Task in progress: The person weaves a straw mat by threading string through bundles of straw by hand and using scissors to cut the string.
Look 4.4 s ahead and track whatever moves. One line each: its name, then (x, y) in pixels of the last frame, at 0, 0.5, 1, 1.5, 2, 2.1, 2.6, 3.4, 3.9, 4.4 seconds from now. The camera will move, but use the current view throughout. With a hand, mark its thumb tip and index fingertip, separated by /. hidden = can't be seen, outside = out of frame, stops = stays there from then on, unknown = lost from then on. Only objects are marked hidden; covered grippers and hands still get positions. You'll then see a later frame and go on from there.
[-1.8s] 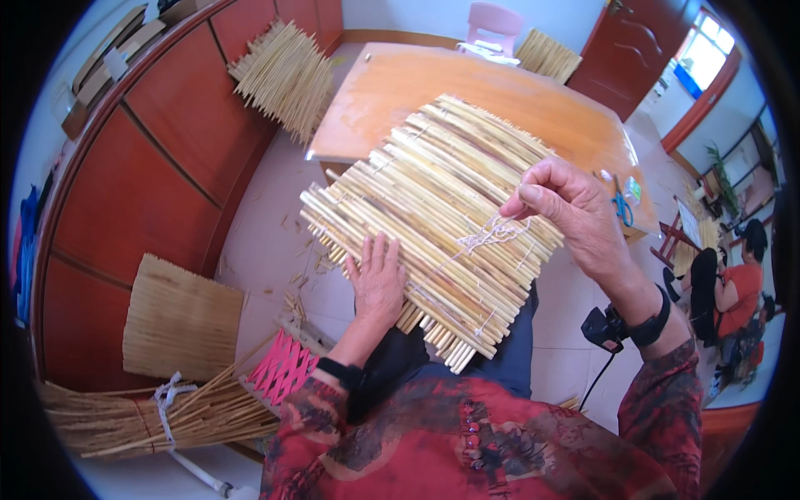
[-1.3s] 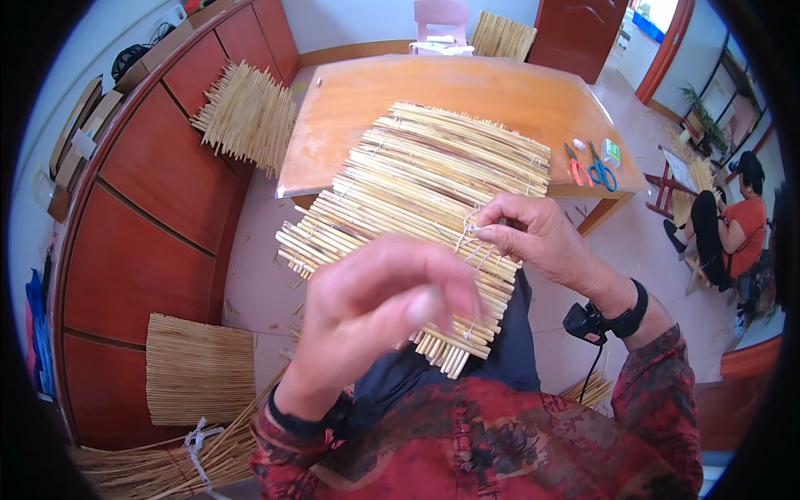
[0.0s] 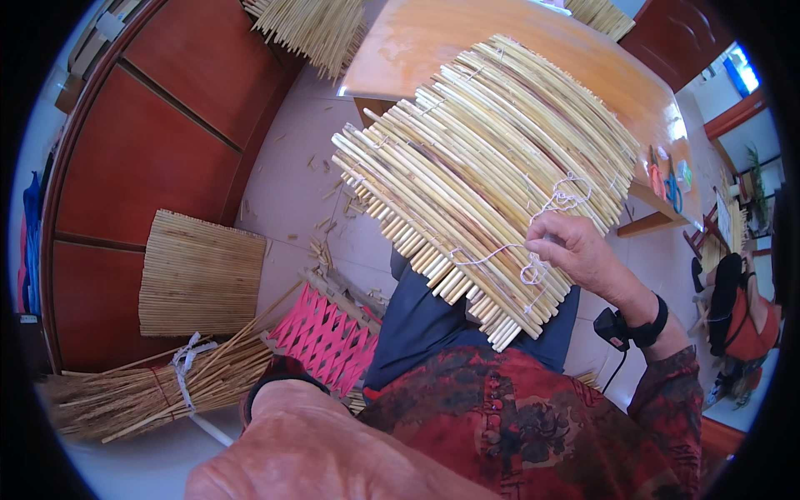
white string: (535, 237) (531, 253) (591, 194) (669, 218) (653, 241) (666, 268) (630, 251) (639, 275) (635, 315) (625, 286)
right hand: (534, 247)/(535, 244) (537, 233)/(538, 224) (669, 223)/(665, 221) (753, 300)/(751, 302) (713, 329)/(713, 325) (712, 320)/(715, 308) (651, 282)/(643, 281) (691, 313)/(686, 315) (642, 324)/(634, 319) (657, 311)/(651, 308)

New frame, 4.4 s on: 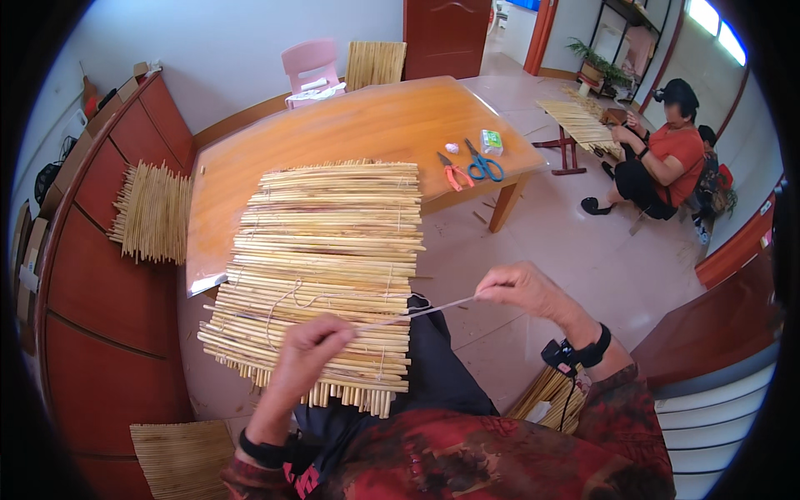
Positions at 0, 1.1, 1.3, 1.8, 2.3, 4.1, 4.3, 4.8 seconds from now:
white string: (419, 311) (400, 277) (391, 291) (427, 273) (458, 293) (273, 202) (262, 244) (343, 266)
left hand: (336, 335)/(340, 336) (322, 362)/(325, 363) (327, 360)/(327, 362) (301, 348)/(303, 347) (452, 365)/(454, 359) (201, 286)/(212, 289) (235, 320)/(215, 289) (305, 298)/(312, 298)
right hand: (488, 294)/(484, 295) (516, 180)/(513, 176) (521, 166)/(511, 148) (648, 113)/(642, 97) (560, 219)/(547, 223) (325, 133)/(321, 140) (291, 251)/(296, 247) (449, 170)/(452, 164)

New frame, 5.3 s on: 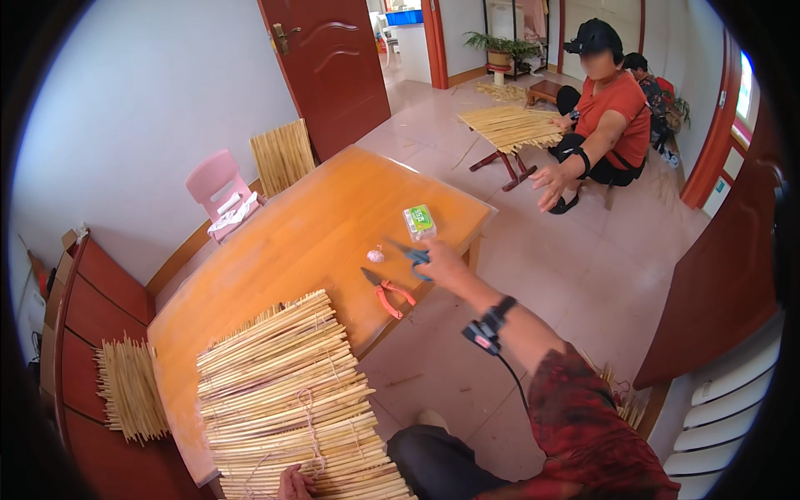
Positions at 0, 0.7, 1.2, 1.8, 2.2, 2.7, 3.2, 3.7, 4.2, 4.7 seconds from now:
woven straw mat: (288, 406) (288, 406) (288, 406) (288, 406) (288, 406) (288, 406) (288, 406) (288, 406) (304, 426) (309, 425)
white string: (310, 431) (309, 434) (322, 434) outside outside (250, 498) (255, 490) (270, 499) (286, 468) (284, 470)
blue-handled scissors: (415, 257) (558, 196) hidden hidden hidden hidden hidden hidden hidden hidden
left hand: (297, 474)/(302, 466) (298, 475)/(302, 467) (342, 475)/(352, 466) outside outside outside (185, 485)/(165, 461) outside outside outside
right hand: (428, 263)/(427, 249) (557, 203)/(563, 194) (380, 459)/(363, 446) outside outside (510, 126)/(484, 112) (403, 348)/(383, 327) outside (315, 485)/(312, 479) (315, 493)/(317, 492)

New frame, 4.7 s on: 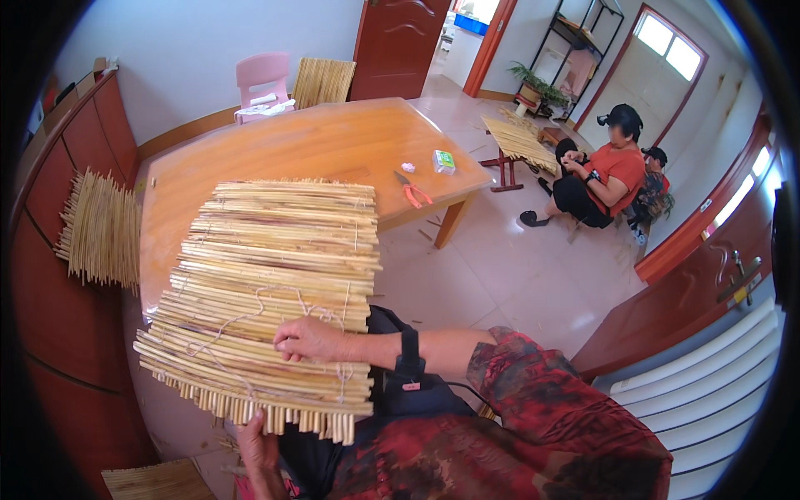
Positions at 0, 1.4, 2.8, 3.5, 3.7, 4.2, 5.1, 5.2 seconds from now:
woven straw mat: (275, 300) (258, 311) stops
white string: (256, 312) (187, 343) (194, 340) (194, 342) (194, 343) (192, 344) (189, 348) (187, 348)
left hand: (261, 415)/(244, 392) (248, 410)/(239, 396) (254, 412)/(247, 398) (224, 418)/(242, 399) (226, 419)/(244, 399) (224, 419)/(243, 398) (230, 417)/(255, 404) (230, 417)/(254, 405)
right hand: (280, 347)/(278, 350) (234, 385)/(229, 383) (243, 384)/(240, 383) (239, 381)/(239, 383) (239, 381)/(240, 383) (235, 383)/(237, 384) stops

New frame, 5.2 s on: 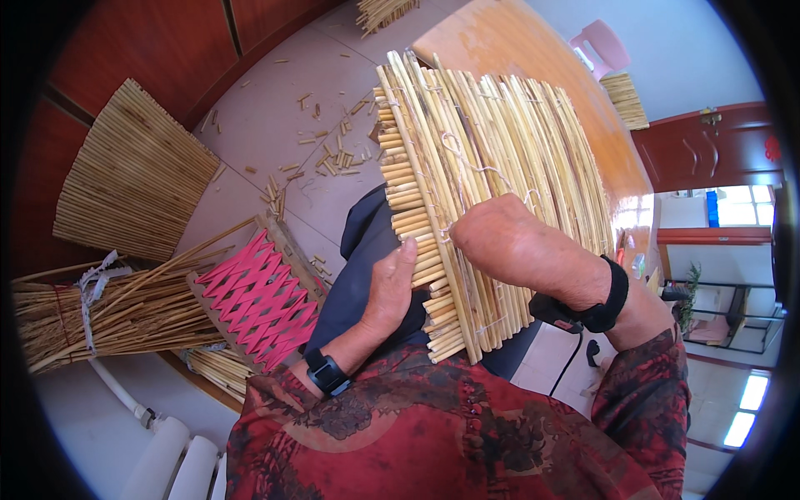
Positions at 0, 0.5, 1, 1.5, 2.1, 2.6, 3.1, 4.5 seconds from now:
woven straw mat: (490, 187) (492, 185) (490, 188) (492, 193) (490, 191) (493, 187) (506, 213) (532, 276)
white string: (474, 167) (475, 166) (472, 165) (475, 167) (477, 172) (482, 166) (501, 207) hidden
left hand: (409, 241)/(431, 255) (416, 244)/(434, 260) (424, 246)/(421, 271) (427, 252)/(415, 282) (429, 257)/(415, 285) (428, 253)/(420, 276) (432, 248)/(430, 255) (456, 373)/(474, 370)
right hand: (479, 244)/(477, 245) (480, 243)/(470, 236) (493, 246)/(488, 243) (495, 251)/(491, 246) (488, 261)/(487, 252) (477, 254)/(476, 248) (490, 288)/(507, 261) unknown

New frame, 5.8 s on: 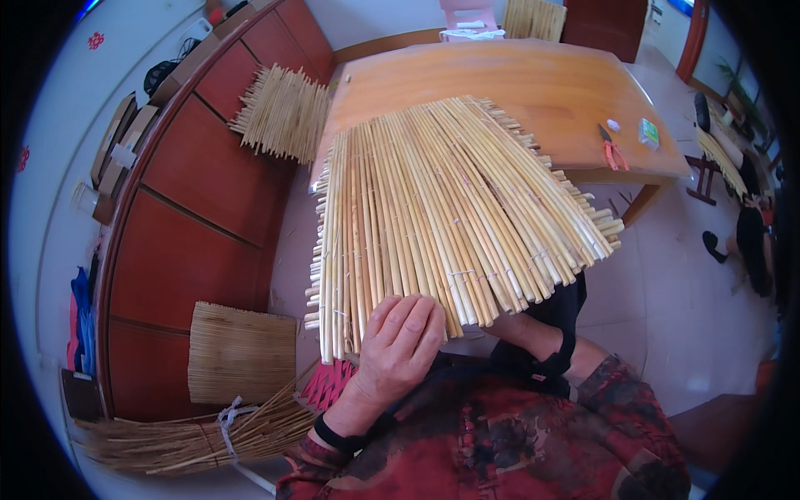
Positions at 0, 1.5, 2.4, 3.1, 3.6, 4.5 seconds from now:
woven straw mat: (438, 212) (449, 208) (438, 203) (430, 202) (423, 205) (440, 197)
left hand: (434, 328)/(438, 309) (421, 323)/(428, 302) (427, 298)/(433, 282) (414, 288)/(424, 272) (413, 284)/(424, 269) (455, 323)/(456, 312)
right hand: (456, 318)/(445, 294) (454, 329)/(441, 308) (517, 341)/(509, 331) (456, 286)/(456, 272) (450, 273)/(453, 246) (482, 295)/(475, 291)

